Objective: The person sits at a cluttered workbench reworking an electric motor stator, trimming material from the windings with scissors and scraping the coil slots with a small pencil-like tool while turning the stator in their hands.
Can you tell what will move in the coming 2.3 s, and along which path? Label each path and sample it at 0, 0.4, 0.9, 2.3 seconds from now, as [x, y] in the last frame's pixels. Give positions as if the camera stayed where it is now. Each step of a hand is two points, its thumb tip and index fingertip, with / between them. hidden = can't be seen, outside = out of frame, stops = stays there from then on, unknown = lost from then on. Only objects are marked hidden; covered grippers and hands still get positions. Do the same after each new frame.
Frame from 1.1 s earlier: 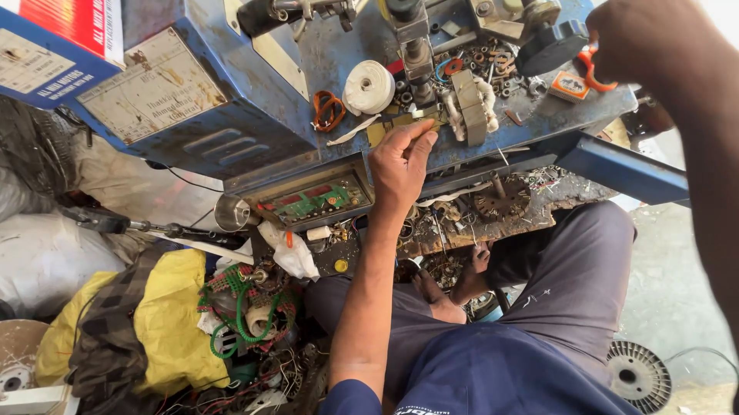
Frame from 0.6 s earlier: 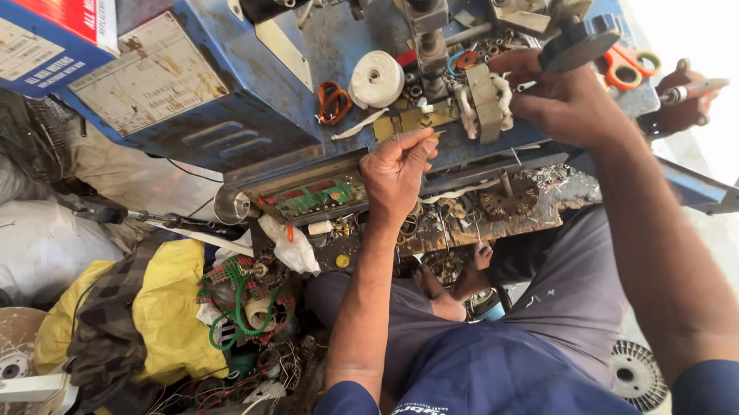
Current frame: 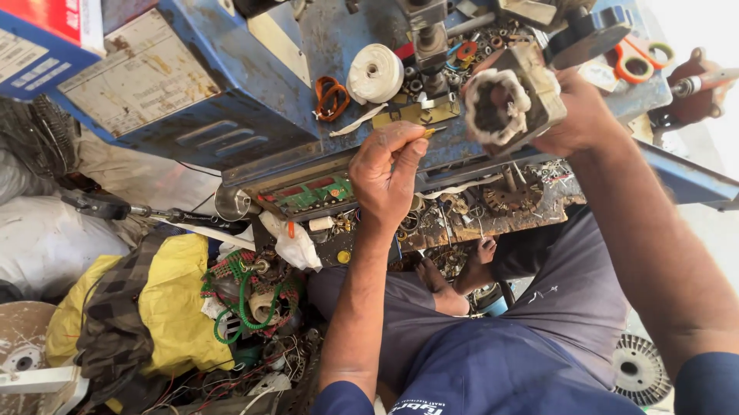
motor stator with white-wrapped windings: [512, 101] [497, 140] [499, 150] [492, 150]
left hand: [422, 141]/[419, 132] [451, 185]/[465, 177] [459, 197]/[472, 181] [472, 184]/[480, 159]
right hand: [492, 105]/[482, 82] [500, 145]/[456, 117] [504, 153]/[470, 138] [504, 141]/[458, 133]

